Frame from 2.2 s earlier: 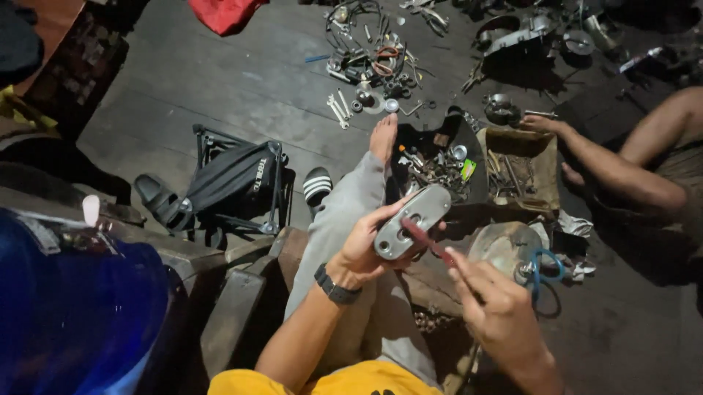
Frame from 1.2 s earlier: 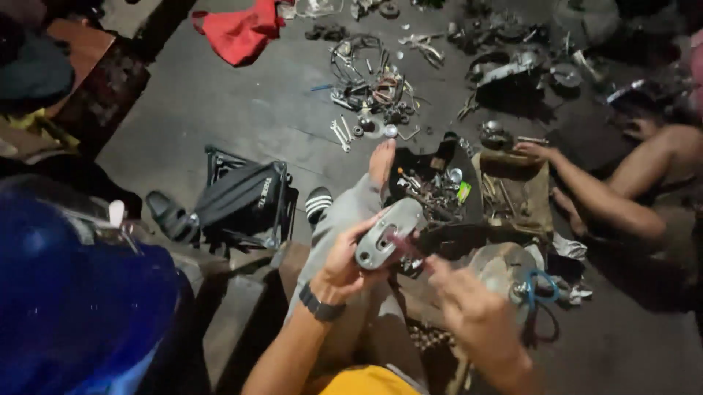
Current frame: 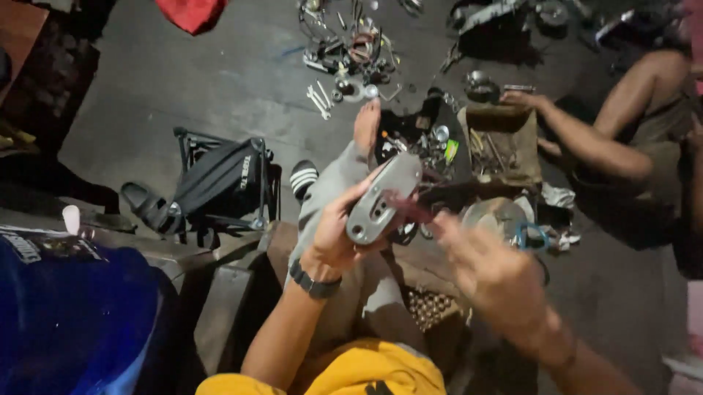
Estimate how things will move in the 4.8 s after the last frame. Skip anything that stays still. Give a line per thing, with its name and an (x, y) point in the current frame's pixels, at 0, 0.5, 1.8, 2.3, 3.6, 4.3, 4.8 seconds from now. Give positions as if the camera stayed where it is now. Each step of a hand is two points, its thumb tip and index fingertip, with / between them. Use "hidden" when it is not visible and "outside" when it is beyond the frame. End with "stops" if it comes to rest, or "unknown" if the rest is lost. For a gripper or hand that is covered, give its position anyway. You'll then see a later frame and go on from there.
oval gray metal part: (384, 199) (377, 204) (387, 227) (387, 236) (388, 248) (381, 244) (382, 245)
red toothbrush: (431, 222) (418, 223) (478, 185) (450, 201) (454, 210) (439, 206) (451, 203)
left hand: (366, 183)/(398, 163) (359, 190)/(391, 170) (373, 209)/(407, 169) (375, 220)/(406, 181) (374, 232)/(409, 190) (366, 229)/(399, 186) (366, 234)/(398, 183)
right hand: (455, 251)/(440, 217) (441, 247)/(430, 218) (496, 150)/(504, 176) (462, 168)/(477, 188) (467, 176)/(475, 189) (456, 164)/(472, 185) (473, 161)/(478, 185)

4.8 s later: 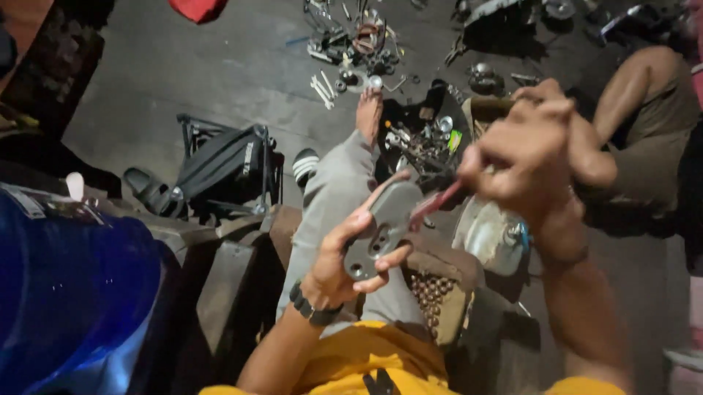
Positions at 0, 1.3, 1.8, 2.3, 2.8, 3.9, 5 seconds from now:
red toothbrush: (454, 189) (445, 204) (443, 195) (449, 193) (447, 172) (415, 199) (461, 185)
left hand: (369, 218)/(401, 169) (374, 221)/(408, 173) (365, 214)/(397, 169) (360, 215)/(392, 170) (354, 216)/(384, 167) (350, 214)/(377, 171) (371, 214)/(404, 176)
right hand: (475, 146)/(480, 171) (466, 162)/(480, 183) (458, 158)/(473, 178) (466, 160)/(475, 181) (468, 138)/(485, 167) (427, 163)/(447, 183) (479, 153)/(486, 167)

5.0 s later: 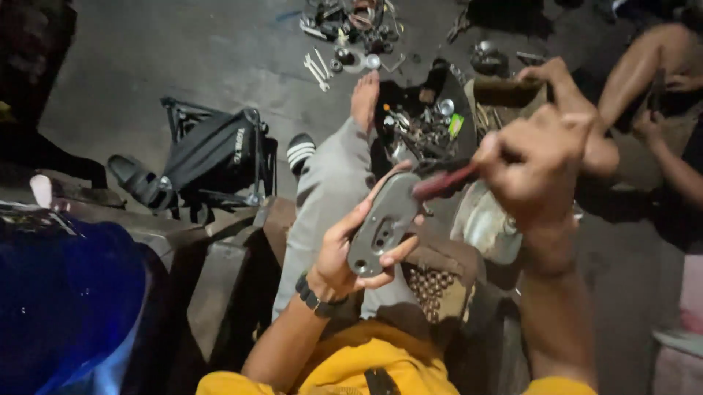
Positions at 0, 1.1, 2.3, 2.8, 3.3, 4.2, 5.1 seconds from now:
oval gray metal part: (386, 224) (403, 237) (409, 221) (428, 209) (419, 212) (419, 212) (424, 212)
red toothbrush: (466, 172) (451, 217) (469, 206) (465, 230) (454, 235) (474, 214) (450, 239)
left hand: (369, 204)/(405, 161) (390, 213)/(421, 175) (403, 195)/(428, 170) (418, 186)/(445, 161) (413, 181)/(442, 163) (414, 185)/(439, 163) (420, 188)/(446, 162)
right hand: (487, 138)/(494, 153) (472, 191)/(475, 205) (482, 202)/(499, 209) (474, 247)/(480, 227) (465, 256)/(461, 251) (481, 233)/(478, 226) (457, 260)/(459, 239)

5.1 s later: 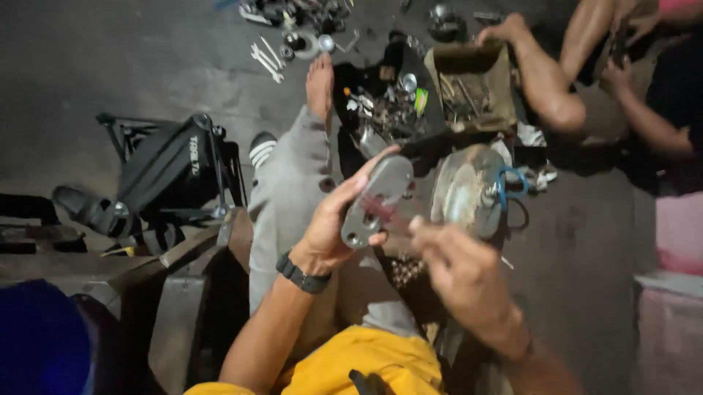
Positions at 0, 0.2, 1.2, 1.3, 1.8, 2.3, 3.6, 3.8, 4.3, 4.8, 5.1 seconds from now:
oval gray metal part: (377, 202) (378, 200) (377, 204) (375, 207) (367, 203) (363, 204) (321, 203) (332, 198) (374, 207) (392, 215) (357, 186)
red toothbrush: (408, 226) (419, 220) (403, 219) (401, 227) (392, 234) (407, 215) (369, 223) (395, 195) (419, 200) (393, 212) (438, 201)
left hand: (366, 178)/(394, 144) (368, 179)/(392, 144) (367, 180)/(394, 150) (363, 184)/(393, 151) (353, 182)/(385, 149) (349, 181)/(378, 152) (299, 182)/(331, 144) (300, 185)/(340, 142) (343, 186)/(379, 170) (353, 185)/(399, 180) (326, 179)/(366, 142)
right hand: (418, 246)/(416, 224) (432, 247)/(427, 220) (418, 244)/(414, 220) (419, 252)/(416, 230) (408, 260)/(399, 244) (419, 240)/(414, 217) (410, 252)/(387, 232) (411, 217)/(407, 198) (397, 234)/(408, 184) (410, 236)/(393, 189) (440, 215)/(438, 189)

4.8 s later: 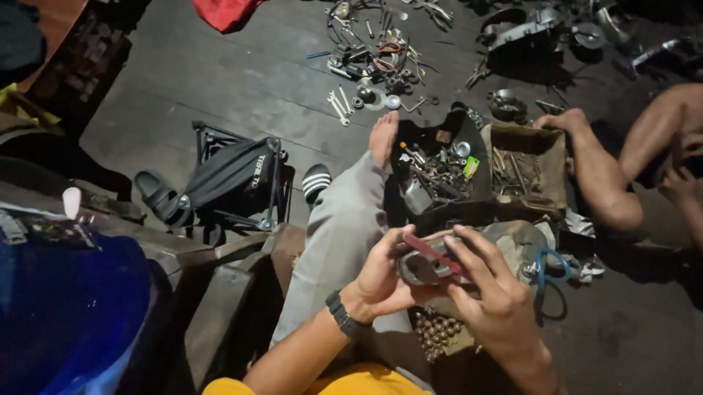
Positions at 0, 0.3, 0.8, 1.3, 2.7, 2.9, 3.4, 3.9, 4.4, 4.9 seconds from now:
oval gray metal part: (442, 263) (415, 229) (407, 233) (408, 233) (406, 230) (406, 230) (406, 230) (406, 230) (409, 228) (412, 228)
red toothbrush: (444, 260) (489, 259) (451, 249) (411, 273) (442, 255) (444, 254) (442, 262) (438, 258) (447, 250) (447, 252)
left hand: (409, 229)/(452, 234) (390, 217)/(429, 193) (382, 225)/(419, 194) (384, 226)/(422, 196) (385, 226)/(414, 190) (383, 227)/(412, 191) (383, 228)/(411, 191) (384, 226)/(411, 191) (386, 224)/(416, 192) (390, 223)/(419, 193)
right hand: (455, 287)/(449, 239) (489, 273)/(491, 248) (468, 293)/(455, 258) (436, 315)/(411, 274) (461, 299)/(444, 256) (462, 299)/(447, 252) (462, 303)/(445, 260) (457, 298)/(442, 255) (468, 293)/(447, 250) (465, 293)/(448, 250)

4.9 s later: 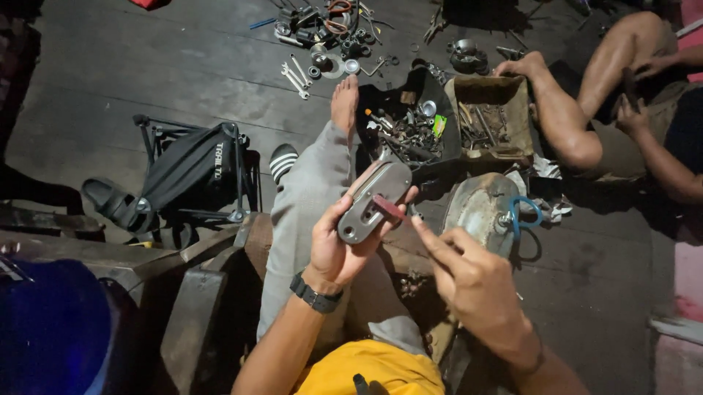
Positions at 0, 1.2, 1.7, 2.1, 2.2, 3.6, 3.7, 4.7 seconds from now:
red toothbrush: (413, 222) (397, 242) (399, 241) (398, 248) (407, 232) (404, 226) (402, 223) (420, 214)
right hand: (436, 260)/(413, 220) (423, 277)/(399, 238) (428, 277)/(402, 240) (423, 287)/(397, 248) (437, 269)/(411, 230) (427, 264)/(408, 225) (427, 271)/(402, 230) (441, 248)/(420, 213)

